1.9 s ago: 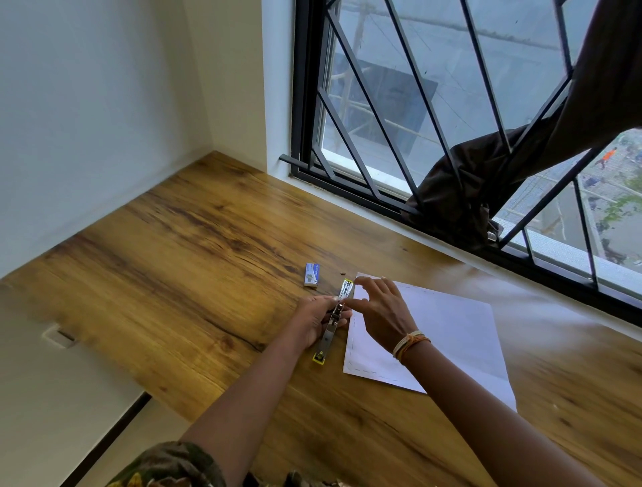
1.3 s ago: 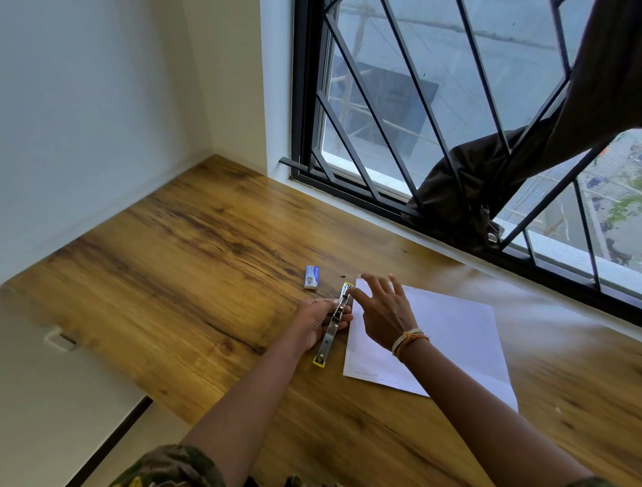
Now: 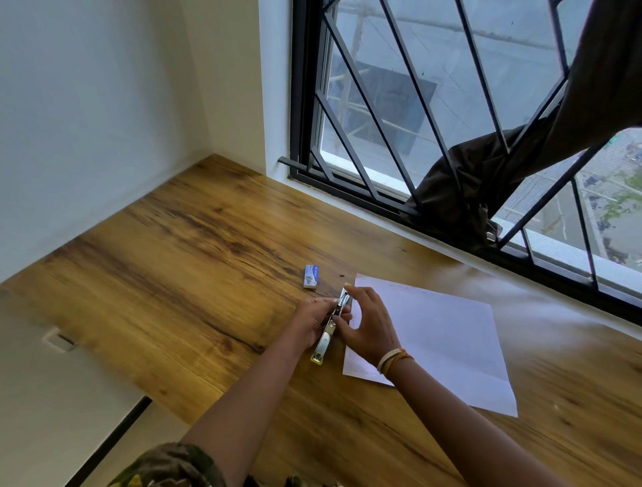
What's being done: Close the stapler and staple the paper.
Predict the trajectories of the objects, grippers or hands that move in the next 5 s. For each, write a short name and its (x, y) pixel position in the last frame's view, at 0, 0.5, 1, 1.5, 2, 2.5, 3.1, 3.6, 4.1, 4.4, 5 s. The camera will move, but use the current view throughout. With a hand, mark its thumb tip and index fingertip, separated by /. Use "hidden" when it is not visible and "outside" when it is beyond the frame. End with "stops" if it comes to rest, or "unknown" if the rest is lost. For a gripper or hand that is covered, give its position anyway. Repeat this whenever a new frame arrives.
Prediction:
small metal stapler with yellow tips: (332, 323) (332, 322) (333, 321) (336, 311) (349, 293) (358, 300) (432, 365) (503, 394) (522, 400) (476, 399) (461, 410)
left hand: (340, 304)/(345, 308) (340, 305)/(342, 306) (339, 304)/(342, 306) (336, 304)/(340, 301) (336, 307)/(345, 297) (358, 317)/(356, 298) (421, 379)/(420, 330) (422, 410)/(424, 366) (420, 408)/(425, 365) (414, 407)/(413, 355) (373, 354)/(356, 350)
right hand: (336, 317)/(344, 290) (342, 307)/(352, 298) (341, 328)/(338, 315) (334, 332)/(327, 318) (348, 292)/(352, 289) (359, 305)/(365, 296) (426, 337)/(422, 355) (487, 394)/(509, 397) (484, 387)/(494, 400) (444, 383)/(449, 391) (439, 385)/(448, 392)

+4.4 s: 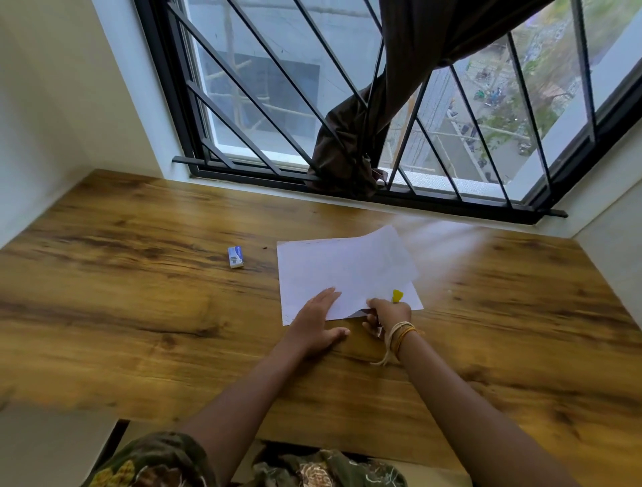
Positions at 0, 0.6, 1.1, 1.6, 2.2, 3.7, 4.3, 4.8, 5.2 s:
small metal stapler with yellow tips: (392, 304) (383, 316) (368, 313) (350, 311) (341, 307) (340, 321) (342, 320) (348, 316) (353, 317)
white paper sheets: (346, 275) (346, 271) (330, 272) (331, 271) (333, 270) (338, 268) (340, 269) (335, 266) (335, 266)
left hand: (348, 328)/(339, 290) (305, 299)/(292, 303) (320, 302)/(307, 304) (327, 300)/(317, 299) (332, 305)/(328, 309) (328, 300)/(326, 306) (328, 301)/(329, 307) (326, 299)/(323, 304) (327, 299)/(323, 303)
right hand: (367, 303)/(372, 307) (364, 304)/(371, 307) (357, 321)/(360, 320) (335, 317)/(341, 322) (333, 311)/(343, 304) (328, 288)/(323, 309) (328, 288)/(325, 309) (335, 282)/(332, 302) (339, 284)/(336, 302)

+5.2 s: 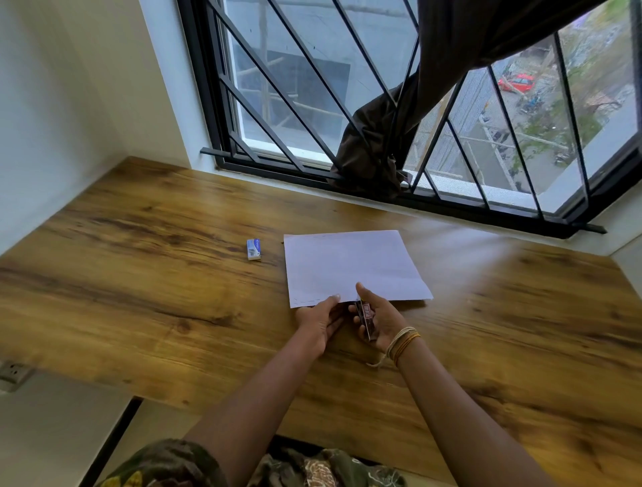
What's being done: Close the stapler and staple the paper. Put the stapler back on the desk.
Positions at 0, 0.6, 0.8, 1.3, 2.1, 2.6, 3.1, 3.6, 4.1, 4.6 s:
small metal stapler with yellow tips: (366, 319) (361, 320) (360, 319) (360, 321) (417, 317) (439, 324) (450, 326) stops
left hand: (341, 299)/(337, 302) (344, 301)/(343, 306) (344, 301)/(342, 305) (344, 303)/(342, 306) (343, 304)/(337, 304) (342, 303)/(338, 302) (337, 303)/(338, 316) (327, 285)/(329, 289) (330, 286)/(323, 285) (327, 292)/(328, 290)
right hand: (354, 284)/(350, 303) (348, 284)/(343, 305) (348, 284)/(344, 306) (346, 287)/(344, 307) (415, 303)/(413, 316) (423, 321)/(448, 312) (359, 302)/(354, 301) (352, 296)/(351, 300) (352, 289)/(353, 291) (352, 291)/(351, 295)

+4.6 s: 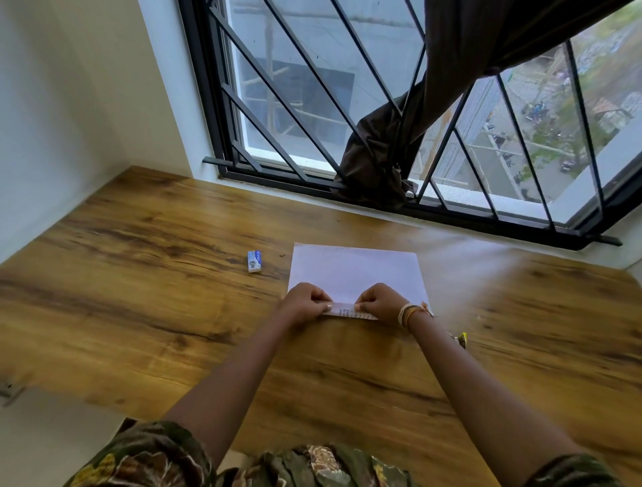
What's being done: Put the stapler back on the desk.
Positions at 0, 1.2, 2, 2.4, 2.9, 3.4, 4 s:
small metal stapler with yellow tips: (460, 341) (448, 343) (390, 312) (314, 269) (278, 231) (272, 236) (271, 237)
left hand: (330, 306)/(331, 304) (338, 344)/(342, 325) (291, 326)/(298, 303) (251, 296)/(242, 278) (251, 266)/(241, 245) (250, 260)/(245, 242) (268, 291)/(264, 264)
right hand: (356, 305)/(354, 309) (438, 351)/(462, 337) (388, 316)/(398, 303) (313, 277)/(320, 262) (276, 234)/(284, 226) (275, 226)/(280, 219) (345, 282)/(351, 266)

